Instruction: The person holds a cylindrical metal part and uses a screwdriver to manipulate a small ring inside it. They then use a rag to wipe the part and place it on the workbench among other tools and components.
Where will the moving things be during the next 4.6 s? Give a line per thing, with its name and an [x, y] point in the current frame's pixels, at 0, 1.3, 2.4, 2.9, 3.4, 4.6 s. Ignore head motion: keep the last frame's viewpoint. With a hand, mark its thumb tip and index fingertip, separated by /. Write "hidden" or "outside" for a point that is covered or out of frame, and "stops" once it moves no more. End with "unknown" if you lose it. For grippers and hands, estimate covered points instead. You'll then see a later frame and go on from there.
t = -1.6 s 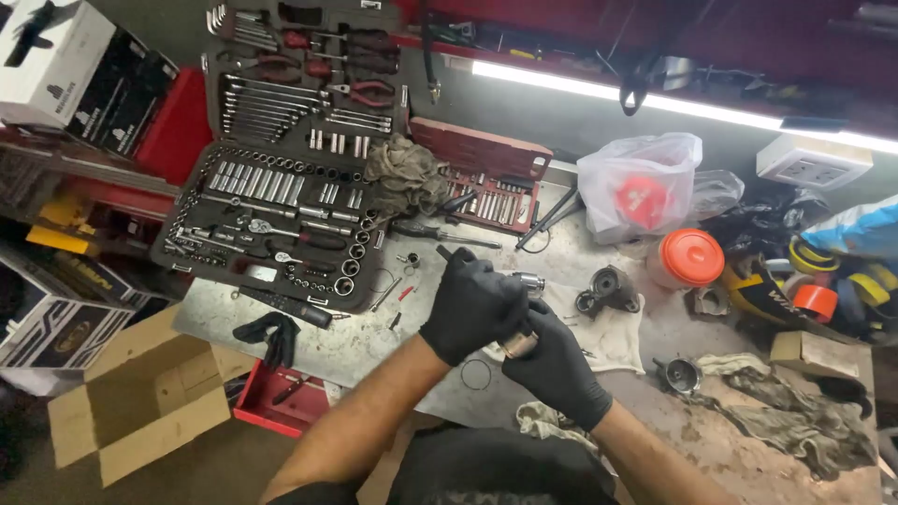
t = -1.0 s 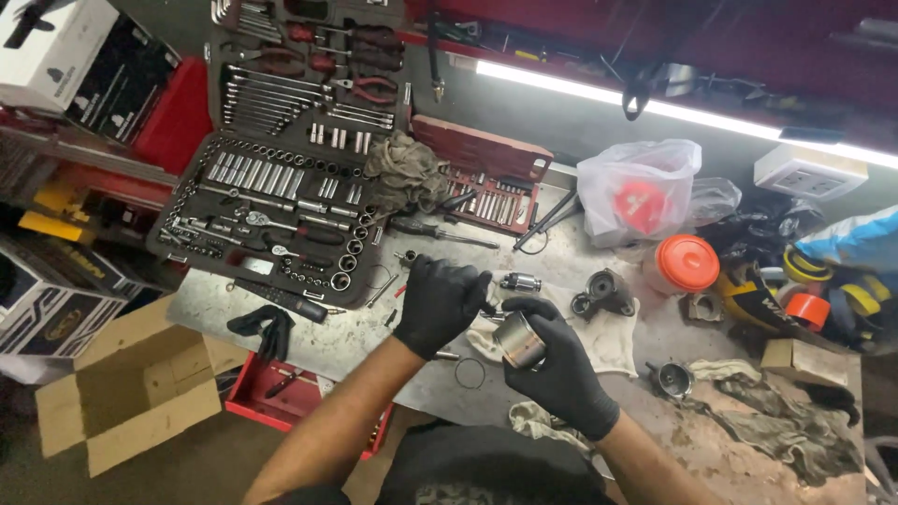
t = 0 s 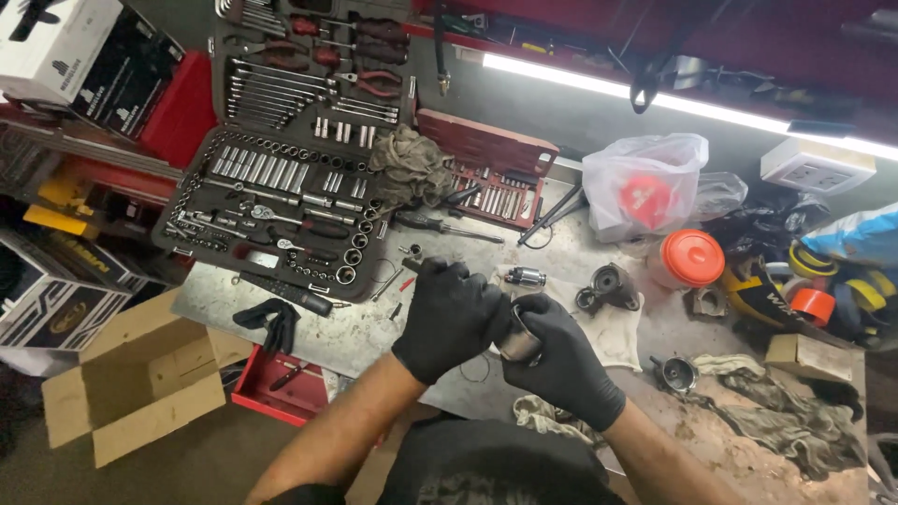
cylindrical metal housing: [522, 332] [514, 335] [528, 324] [524, 328] [531, 333] [537, 323]
slim dark screwdriver tool: [452, 289] [467, 282] [469, 289] [458, 281] [498, 294] [478, 278]
left hand: [508, 311]/[487, 306] [521, 302]/[504, 299] [523, 294]/[500, 309] [503, 278]/[484, 290] [520, 315]/[507, 315] [528, 290]/[509, 297]
right hand: [497, 362]/[515, 335] [495, 358]/[500, 322] [510, 349]/[516, 322] [505, 352]/[508, 322] [508, 363]/[508, 303] [529, 347]/[524, 304]

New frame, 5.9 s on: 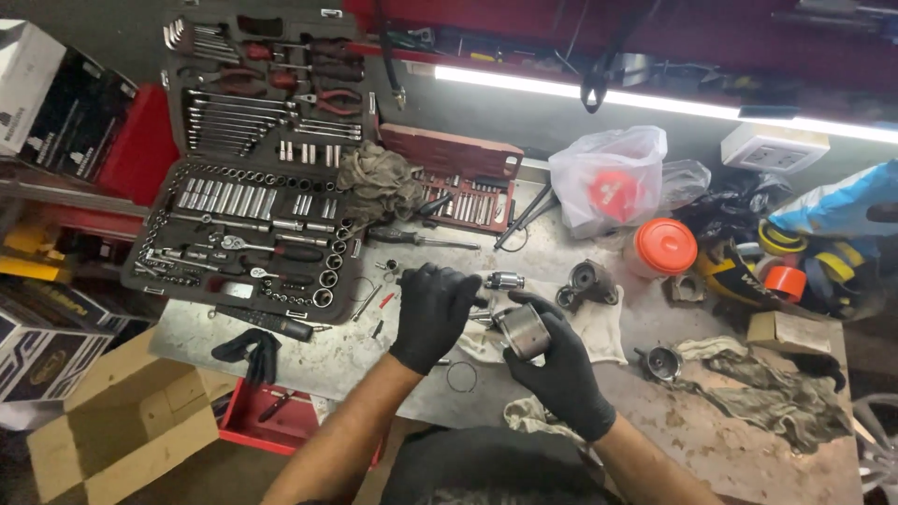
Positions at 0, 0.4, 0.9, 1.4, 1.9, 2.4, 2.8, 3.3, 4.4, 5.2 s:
cylindrical metal housing: [522, 331] [531, 334] [545, 334] [565, 345] [562, 343] [567, 338] [577, 335] [583, 352] [580, 355] [523, 324]
slim dark screwdriver tool: [446, 292] hidden hidden hidden [499, 300] [502, 296] [522, 296] [521, 311] [515, 328] [449, 276]
left hand: [477, 279]/[458, 305] [535, 352]/[522, 313] [542, 367]/[509, 331] [528, 321]/[527, 324] [554, 313]/[533, 325] [553, 299]/[531, 318] [581, 318]/[552, 328] [575, 334]/[557, 328] [589, 362]/[570, 353] [504, 289]/[489, 288]
right hand: [510, 348]/[509, 313] [512, 355]/[535, 302] [552, 349]/[540, 316] [548, 355]/[556, 319] [545, 350]/[555, 319] [550, 350]/[562, 310] [554, 342]/[570, 310] [561, 366]/[576, 330] [566, 370]/[582, 330] [502, 333]/[519, 306]

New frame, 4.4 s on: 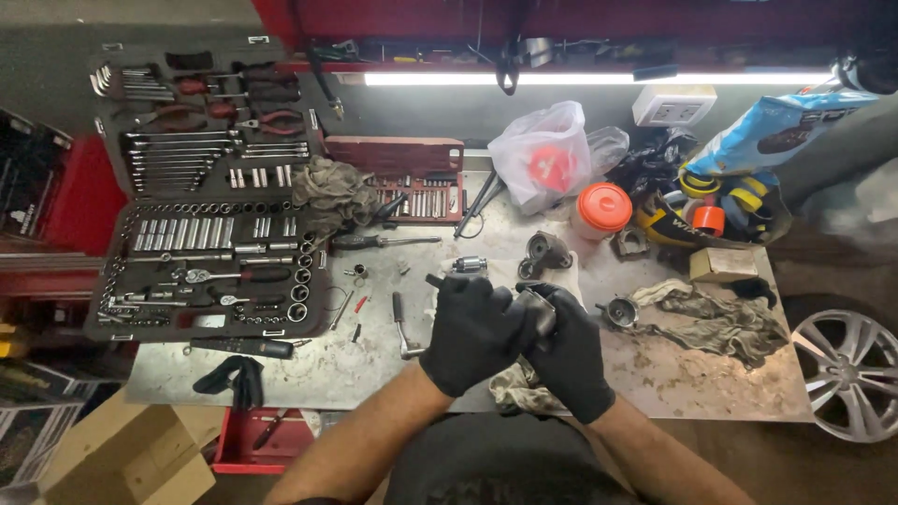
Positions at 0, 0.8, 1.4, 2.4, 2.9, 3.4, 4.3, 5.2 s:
cylindrical metal housing: [535, 314] [482, 299] [481, 279] [460, 298] [471, 313] stops
slim dark screwdriver tool: [470, 296] [407, 265] [413, 271] [406, 265] [401, 261] [411, 253] [416, 253] [420, 255]
left hand: [537, 312]/[521, 309] [458, 267]/[445, 270] [415, 266]/[425, 281] [457, 336]/[448, 274] [457, 268]/[442, 280] [453, 261]/[447, 278] [459, 266]/[448, 281] [468, 269]/[455, 280]
right hand: [525, 330]/[533, 292] [465, 310]/[476, 283] [464, 293]/[481, 256] [441, 325]/[442, 283] [461, 328]/[457, 307] [462, 325]/[460, 303] [460, 324]/[450, 295] [460, 326]/[455, 291]

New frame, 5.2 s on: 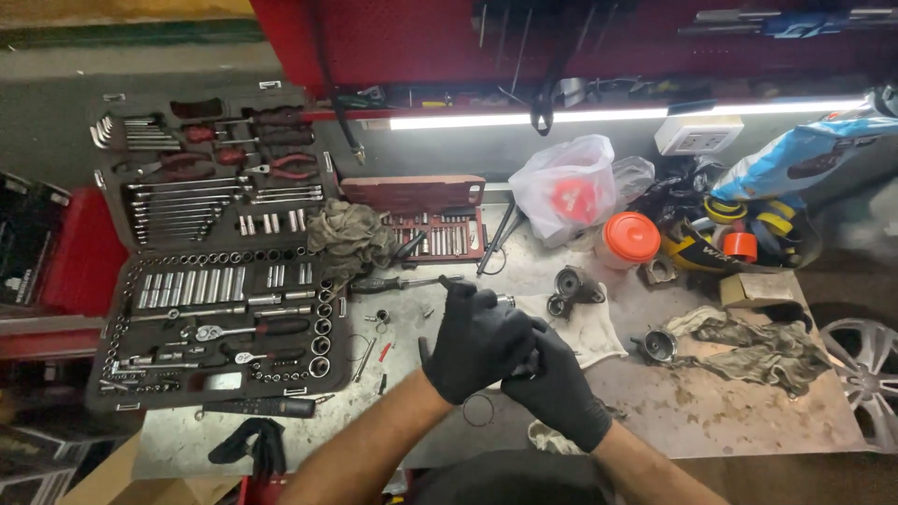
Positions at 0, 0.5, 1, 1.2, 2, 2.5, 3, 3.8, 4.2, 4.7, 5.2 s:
slim dark screwdriver tool: [474, 310] [473, 313] [475, 315] [453, 304] [459, 305] [456, 300] [464, 306] hidden hidden [450, 347] [451, 338]
left hand: [529, 324]/[515, 336] [523, 321]/[514, 338] [537, 338]/[518, 342] [515, 322]/[495, 322] [517, 327]/[506, 322] [514, 316]/[495, 319] [521, 332]/[503, 327] [510, 381]/[498, 348] [525, 397]/[504, 337] [468, 354]/[474, 354] [509, 351]/[487, 350]
right hand: [513, 379]/[505, 341] [509, 380]/[506, 349] [495, 366]/[502, 336] [499, 367]/[502, 338] [499, 372]/[498, 347] [496, 374]/[500, 347] [505, 375]/[499, 346] [505, 382]/[503, 364] [555, 369]/[541, 371] [510, 390]/[509, 364] [504, 397]/[507, 372]

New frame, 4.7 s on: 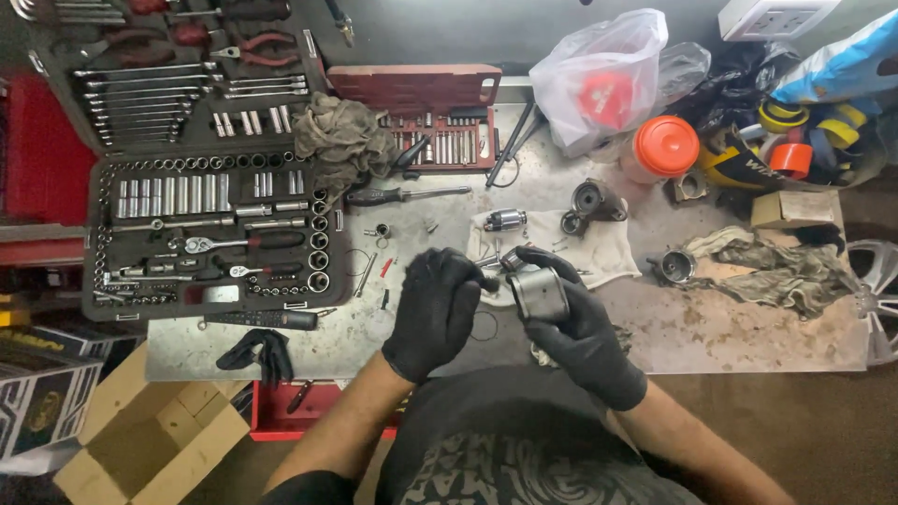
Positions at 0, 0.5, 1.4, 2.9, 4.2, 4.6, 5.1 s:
cylindrical metal housing: [537, 295] [531, 303] [525, 278] [527, 293] [524, 313] [519, 311] [514, 312]
slim dark screwdriver tool: [456, 275] [456, 263] [498, 252] [491, 278] [498, 325] [486, 312] [470, 286]
left hand: [476, 284]/[482, 282] [521, 279]/[497, 278] [536, 313]/[503, 255] [516, 304]/[510, 286] [509, 325]/[508, 328] [488, 314]/[479, 319] [488, 296]/[487, 298]
right hand: [521, 321]/[521, 293] [512, 325]/[517, 300] [550, 274]/[547, 265] [506, 311]/[517, 272] [509, 319]/[526, 286] [505, 319]/[518, 290] [500, 330]/[516, 292]

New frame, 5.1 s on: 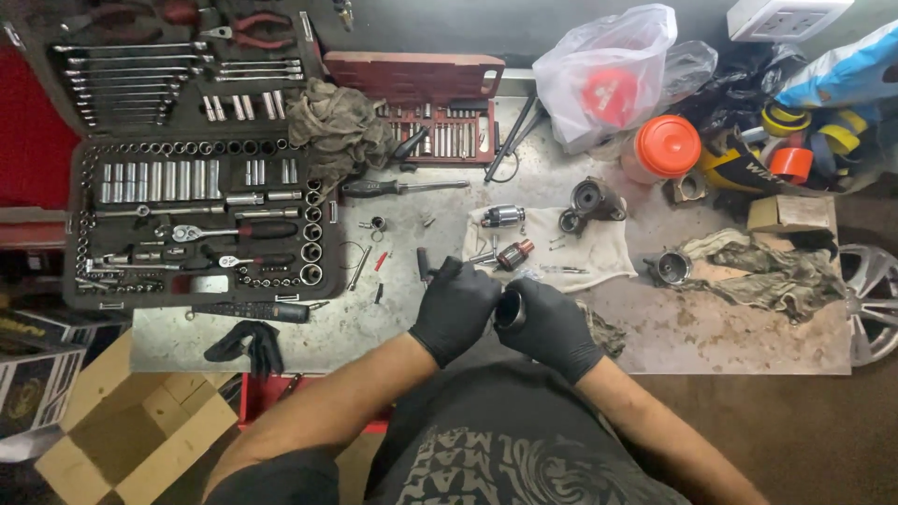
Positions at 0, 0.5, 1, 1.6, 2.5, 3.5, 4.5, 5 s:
cylindrical metal housing: [511, 310] [511, 309] [516, 303] [517, 303] [525, 335] [539, 338] [540, 345] [548, 332]
slim dark screwdriver tool: [467, 283] [468, 286] [456, 287] [473, 290] [472, 302] [480, 287] [498, 289] [397, 302]
left hand: [485, 294]/[484, 296] [482, 293]/[482, 303] [483, 300]/[478, 298] [494, 293]/[486, 302] [512, 307]/[499, 319] [519, 312]/[507, 309] [547, 311]/[525, 316] [406, 310]/[395, 309]
right hand: [496, 328]/[513, 290] [500, 332]/[511, 296] [498, 330]/[512, 286] [495, 326]/[506, 282] [508, 371]/[500, 326] [533, 391]/[497, 329] [544, 380]/[501, 346] [520, 366]/[509, 329]

